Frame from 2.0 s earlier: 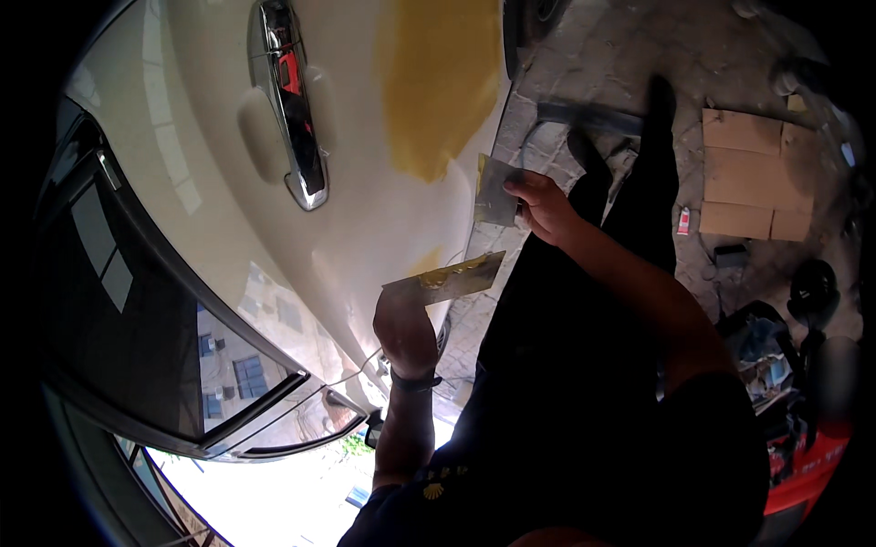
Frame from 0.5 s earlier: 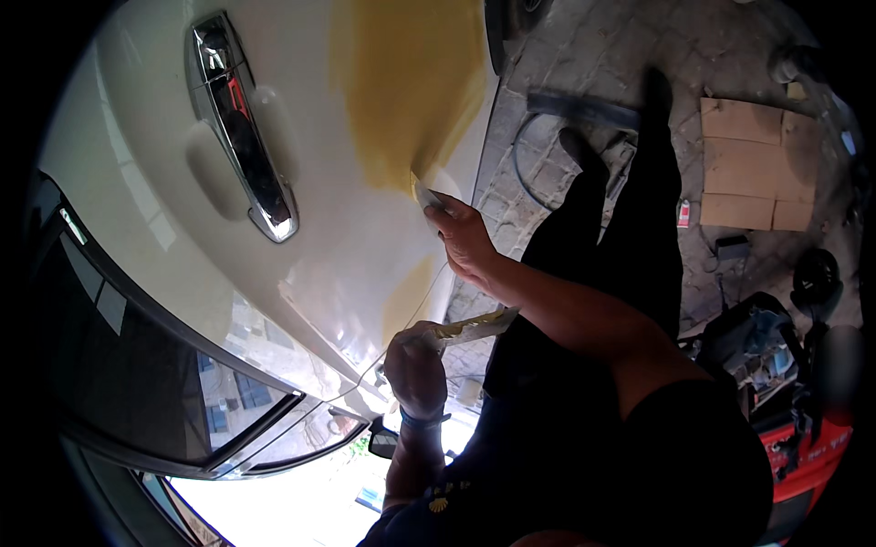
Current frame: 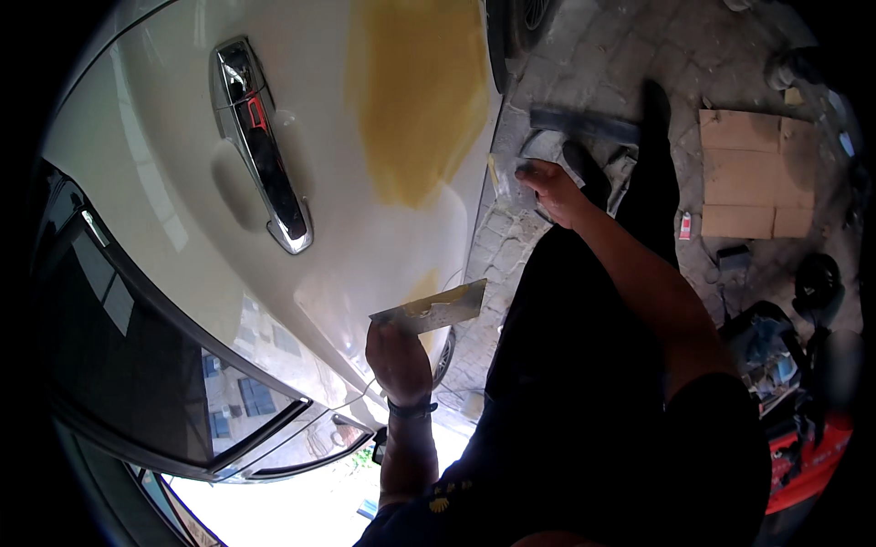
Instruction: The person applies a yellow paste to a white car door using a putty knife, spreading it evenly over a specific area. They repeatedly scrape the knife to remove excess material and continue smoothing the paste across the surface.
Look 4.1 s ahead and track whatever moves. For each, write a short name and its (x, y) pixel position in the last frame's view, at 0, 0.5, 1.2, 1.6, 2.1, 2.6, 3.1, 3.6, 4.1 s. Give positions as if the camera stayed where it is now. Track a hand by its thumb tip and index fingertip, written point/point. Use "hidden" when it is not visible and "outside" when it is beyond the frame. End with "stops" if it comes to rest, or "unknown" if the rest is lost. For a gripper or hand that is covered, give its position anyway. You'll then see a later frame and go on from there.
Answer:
square metal putty scraper: (508, 181) (469, 161) (477, 276) (529, 132) (489, 146) (509, 187) (774, 92) (789, 35) hidden
long metal putty knife with yellow paste: (435, 309) (466, 326) (431, 315) (444, 314) (489, 318) (491, 263) (627, 94) (760, 32) hidden
left hand: (397, 324)/(400, 317) (403, 344)/(419, 326) (384, 336)/(386, 312) (400, 325)/(403, 312) (445, 324)/(447, 315) (436, 270)/(456, 262) (526, 131)/(547, 93) (765, 65)/(752, 122) unknown
right hand: (515, 184)/(508, 182) (462, 162)/(459, 150) (485, 286)/(454, 276) (526, 132)/(521, 128) (483, 148)/(480, 140) (517, 193)/(504, 183) (790, 93)/(765, 64) unknown

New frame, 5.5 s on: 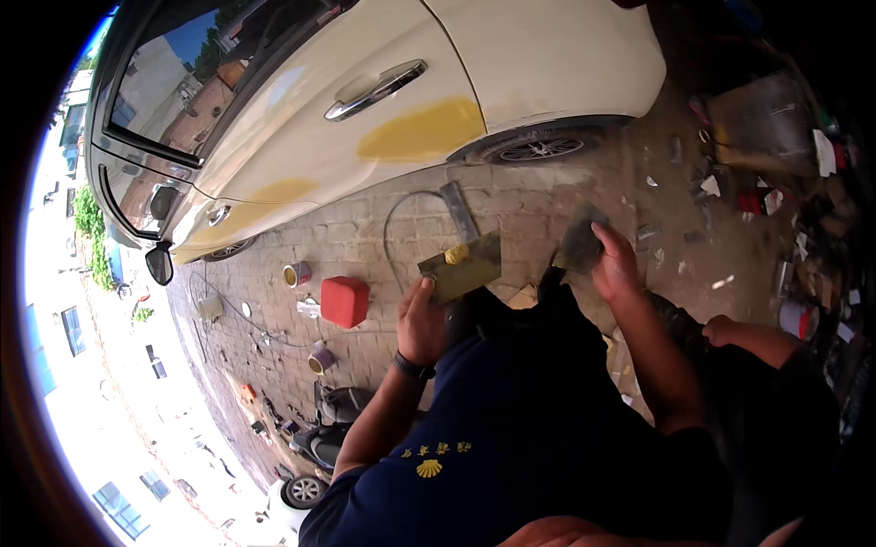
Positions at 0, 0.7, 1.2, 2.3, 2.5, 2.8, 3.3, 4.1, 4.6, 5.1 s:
square metal putty scraper: (580, 239) (493, 199) (473, 158) (472, 167) (439, 210) (457, 224) (482, 150) (406, 200) (466, 147) (432, 161)
long metal putty knife with yellow paste: (463, 268) (356, 243) (369, 241) (374, 200) (389, 201) (396, 191) (371, 191) (367, 180) (366, 191) (363, 191)
left hand: (425, 281)/(443, 268) (321, 251)/(332, 245) (331, 245)/(337, 233) (345, 185)/(356, 177) (363, 176)/(377, 172) (375, 164)/(391, 166) (346, 167)/(360, 168) (349, 152)/(364, 156) (345, 165)/(360, 168) (342, 166)/(356, 166)
right hand: (598, 224)/(588, 218) (501, 194)/(502, 194) (475, 160)/(476, 156) (468, 176)/(473, 169) (445, 218)/(444, 203) (459, 226)/(457, 217) (475, 155)/(487, 147) (416, 202)/(412, 189) (459, 149)/(473, 140) (426, 163)/(439, 153)

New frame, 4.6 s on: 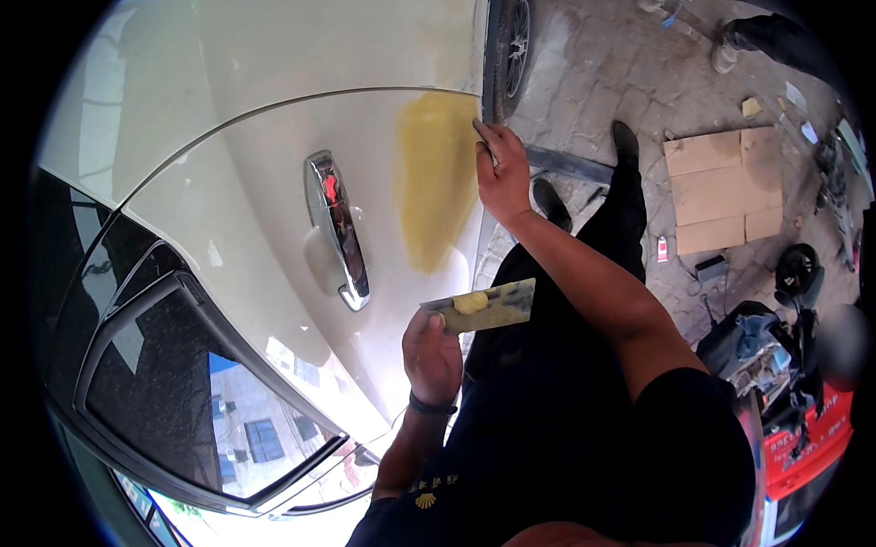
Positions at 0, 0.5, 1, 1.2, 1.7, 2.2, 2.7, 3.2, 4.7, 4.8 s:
square metal putty scraper: (483, 137) (484, 192) (528, 261) (639, 190) (704, 139) (772, 132) (794, 193) (804, 256) (661, 23) (650, 22)
long metal putty knife with yellow paste: (482, 308) (480, 312) (492, 287) (507, 230) (672, 176) (754, 159) (773, 219) (784, 288) (638, 65) (627, 64)
white rear car door: (281, 294) (281, 294) (281, 294) (281, 294) (281, 294) (327, 356) (512, 455) outside (715, 342) (715, 342)
left hand: (433, 318)/(446, 299) (431, 323)/(442, 304) (440, 296)/(447, 270) (456, 267)/(462, 238) (637, 212)/(645, 187) (340, 226)/(344, 235) (598, 387)/(590, 385) (714, 491)/(700, 505) (510, 306)/(512, 295) (508, 311)/(511, 299)
right hand: (482, 148)/(476, 125) (483, 201)/(477, 177) (559, 261)/(531, 255) (649, 178)/(628, 169) (711, 112)/(686, 97) (780, 108)/(752, 92) (798, 172)/(779, 163) (813, 243)/(795, 232) outside outside

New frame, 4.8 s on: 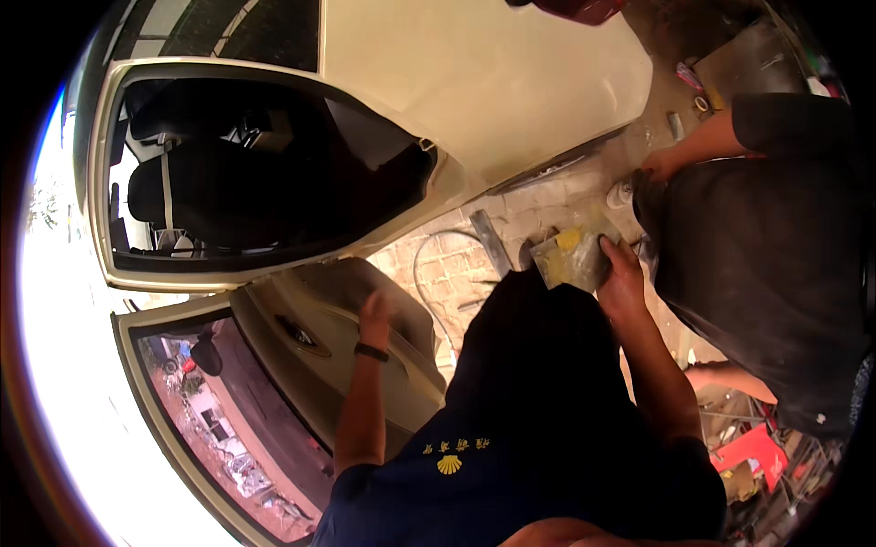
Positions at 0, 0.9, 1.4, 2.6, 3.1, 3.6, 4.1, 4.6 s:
square metal putty scraper: (589, 253) (525, 204) (520, 235) (504, 167) (520, 172) (533, 168) (541, 163) (515, 182)
long metal putty knife with yellow paste: (556, 256) (487, 193) (489, 211) (424, 202) (433, 200) (436, 196) (442, 199) (437, 204)
left hand: (384, 293)/(390, 288) (418, 198)/(441, 182) (467, 204)/(461, 203) (409, 164)/(417, 169) (420, 158)/(426, 165) (424, 152)/(428, 160) (430, 154)/(436, 164) (428, 158)/(434, 167)
right hand: (606, 240)/(598, 225) (546, 201)/(543, 186) (531, 238)/(537, 228) (492, 170)/(504, 166) (514, 178)/(520, 173) (523, 174)/(531, 170) (533, 170)/(538, 164) (510, 187)/(518, 181)

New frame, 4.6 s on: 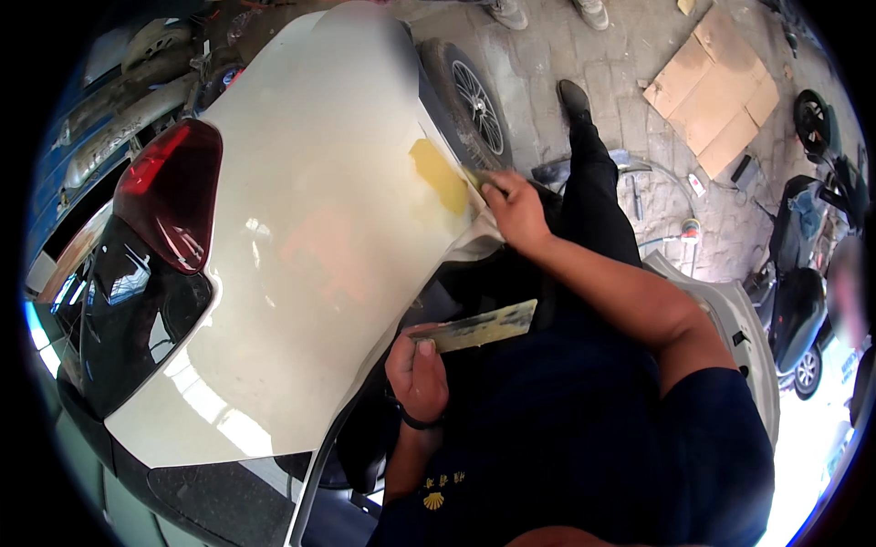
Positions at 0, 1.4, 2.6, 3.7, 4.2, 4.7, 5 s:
square metal putty scraper: (476, 182) (480, 182) (485, 193) (438, 144) (449, 145) (454, 152) (421, 201)
long metal putty knife with yellow paste: (479, 327) (494, 334) (500, 330) (497, 323) stops
left hand: (420, 339)/(435, 324) (438, 344)/(454, 332) (442, 339)/(457, 325) (440, 331)/(454, 320) stops
right hand: (483, 190)/(476, 177) (485, 193)/(476, 179) (486, 203)/(476, 190) (445, 152)/(440, 143) (450, 146)/(446, 144) (458, 159)/(455, 150) (432, 210)/(423, 186)

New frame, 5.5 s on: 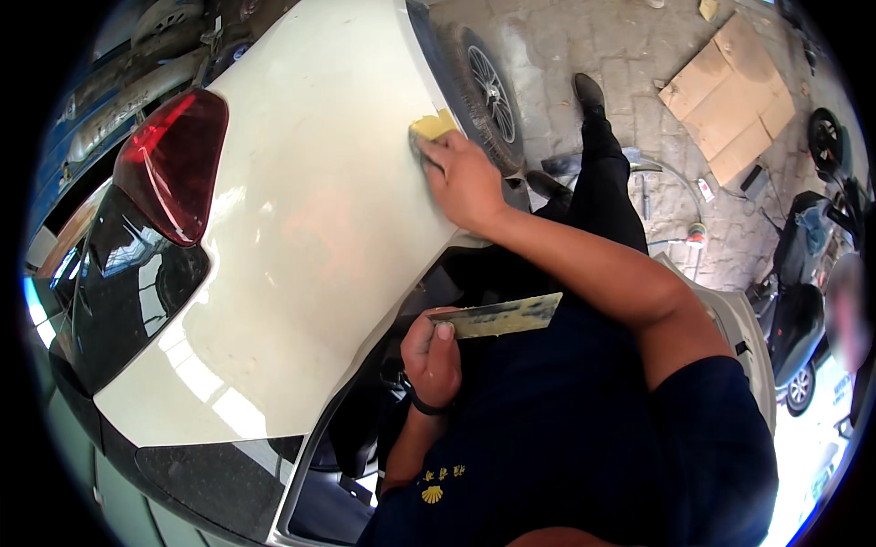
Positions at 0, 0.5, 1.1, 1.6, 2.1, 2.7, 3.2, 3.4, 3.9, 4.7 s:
square metal putty scraper: (422, 149) (420, 133) (425, 177) (425, 113) (444, 187) (528, 254) (550, 250) (519, 258) (510, 280) (466, 227)
long metal putty knife with yellow paste: (500, 317) (505, 321) (512, 321) (510, 332) (502, 329) (497, 294) (470, 285) (496, 293) (477, 298) (467, 304)
left hand: (441, 326)/(456, 315) (448, 330)/(462, 318) (456, 333)/(470, 320) (456, 342)/(467, 330) (450, 343)/(460, 331) (450, 305)/(461, 308) (440, 312)/(451, 313) (458, 316)/(467, 320) (468, 322)/(468, 302) (447, 322)/(451, 314)
right hand: (433, 164)/(425, 144) (431, 148)/(424, 133) (445, 197)/(427, 173) (451, 120)/(426, 106) (477, 193)/(439, 187) (539, 250)/(515, 236) (557, 239)/(544, 226) (531, 246)/(519, 234) (514, 266)/(502, 255) (479, 234)/(469, 215)

